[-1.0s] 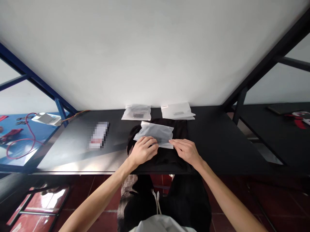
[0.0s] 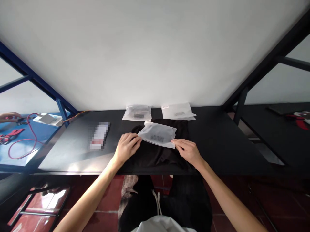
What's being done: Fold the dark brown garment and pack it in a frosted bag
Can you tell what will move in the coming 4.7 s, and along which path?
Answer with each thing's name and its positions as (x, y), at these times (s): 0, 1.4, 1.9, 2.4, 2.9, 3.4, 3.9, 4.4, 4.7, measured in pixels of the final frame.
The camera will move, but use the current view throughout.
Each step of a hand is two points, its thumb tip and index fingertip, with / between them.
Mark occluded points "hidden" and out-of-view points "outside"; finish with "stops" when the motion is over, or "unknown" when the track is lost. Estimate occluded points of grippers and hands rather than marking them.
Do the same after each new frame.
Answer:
frosted plastic bag: (158, 134) (160, 132) (160, 134) (170, 123) (178, 112) stops
dark brown garment: hidden hidden (159, 154) (159, 153) (158, 152) (163, 142) (176, 137) (178, 138) (170, 134)
left hand: (140, 140)/(142, 139) (158, 143)/(165, 134) (153, 167)/(165, 155) (150, 170)/(164, 157) (149, 171)/(164, 157) (155, 148)/(158, 146) (188, 136)/(179, 131) (179, 134)/(177, 136) (158, 128)/(153, 130)
right hand: (176, 142)/(168, 142) (176, 142)/(170, 139) (178, 140)/(172, 138) (190, 126)/(183, 125) (195, 115)/(189, 111) (188, 134)/(183, 137) (194, 131)/(188, 132) (189, 132)/(187, 133) (182, 135)/(181, 137)

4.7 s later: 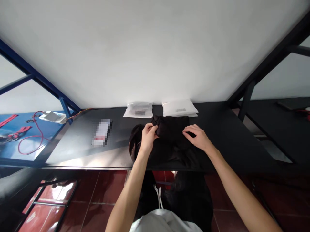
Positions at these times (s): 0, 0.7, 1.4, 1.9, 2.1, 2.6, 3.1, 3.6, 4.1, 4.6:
dark brown garment: (170, 131) (170, 134) (160, 134) (163, 136) (163, 136) (164, 137) (162, 143) (166, 143) stops
left hand: (159, 125)/(154, 127) (170, 142)/(169, 136) (131, 135)/(129, 138) (140, 136)/(142, 133) (140, 138)/(142, 134) (138, 146)/(141, 146) (141, 158)/(141, 162) (157, 132)/(163, 124) (153, 118)/(155, 116) (153, 118)/(154, 116)
right hand: (183, 132)/(182, 134) (187, 129)/(183, 132) (183, 136)/(181, 133) (186, 139)/(183, 137) (184, 142)/(184, 137) (202, 141)/(195, 142) (195, 167)/(187, 162) (194, 137)/(194, 132) (185, 119)/(187, 120) (184, 115)/(187, 117)

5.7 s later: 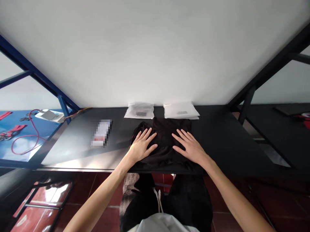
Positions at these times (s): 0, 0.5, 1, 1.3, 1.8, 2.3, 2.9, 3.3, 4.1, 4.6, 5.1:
frosted plastic bag: (139, 111) (140, 110) (141, 107) (154, 124) (158, 135) (158, 134) (158, 132) (161, 132) stops
dark brown garment: (165, 143) (168, 156) stops
dark brown garment: hidden hidden hidden hidden hidden hidden hidden hidden (161, 137) (163, 140) (162, 145)
left hand: (156, 146)/(157, 134) (137, 120)/(145, 111) (136, 113)/(142, 105) (145, 130)/(158, 120) (150, 144)/(164, 133) (157, 143)/(164, 134) (168, 145)/(171, 146) (149, 139)/(152, 139) (155, 141)/(162, 135) (162, 139)/(165, 133) (161, 150)/(168, 140)
right hand: (174, 146)/(171, 135) (174, 145)/(170, 134) (174, 145)/(170, 134) (174, 145)/(171, 134) (176, 144)/(172, 137) (176, 144)/(171, 145) (175, 143)/(168, 143) (181, 141)/(173, 141) (183, 138)/(175, 139) (181, 139)/(173, 140) (179, 138)/(173, 138)

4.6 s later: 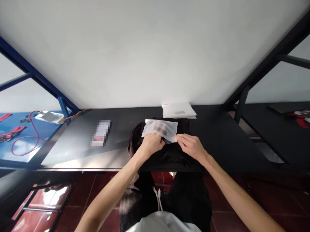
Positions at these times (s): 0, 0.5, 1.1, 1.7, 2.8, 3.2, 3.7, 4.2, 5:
frosted plastic bag: (160, 130) (160, 130) (163, 127) (177, 110) stops
dark brown garment: (162, 139) (161, 144) (159, 153) (159, 153) (179, 135) (182, 136) (169, 133) (171, 136) (161, 137)
left hand: (161, 139)/(164, 133) (160, 149)/(167, 139) (156, 168)/(167, 155) (156, 169)/(167, 155) (189, 136)/(181, 134) (181, 136)/(182, 135) (155, 134)/(153, 135) (168, 138)/(165, 130) (134, 135)/(134, 137)
right hand: (179, 138)/(172, 140) (177, 138)/(171, 137) (184, 125)/(177, 124) (193, 111)/(190, 107) (192, 131)/(187, 128) (193, 133)/(188, 130) (185, 138)/(182, 137) (185, 137)/(183, 136) (187, 136)/(185, 136)

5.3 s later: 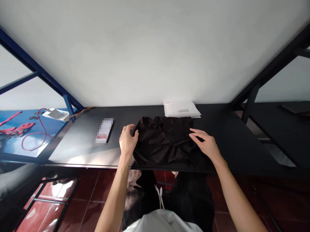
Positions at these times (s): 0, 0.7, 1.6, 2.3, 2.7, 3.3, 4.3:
dark brown garment: (164, 135) (168, 137) (167, 142) (167, 142) (168, 141) (169, 141) (166, 142)
left hand: (136, 131)/(135, 127) (147, 135)/(150, 134) (147, 143)/(149, 147) (159, 131)/(162, 133) (162, 118)/(155, 121) (160, 116)/(155, 121) (158, 143)/(159, 131)
right hand: (190, 135)/(188, 136) (190, 137)/(191, 141) (196, 156)/(192, 157) (193, 141)/(190, 140) (195, 124)/(193, 124) (192, 114)/(192, 123) (172, 144)/(170, 131)

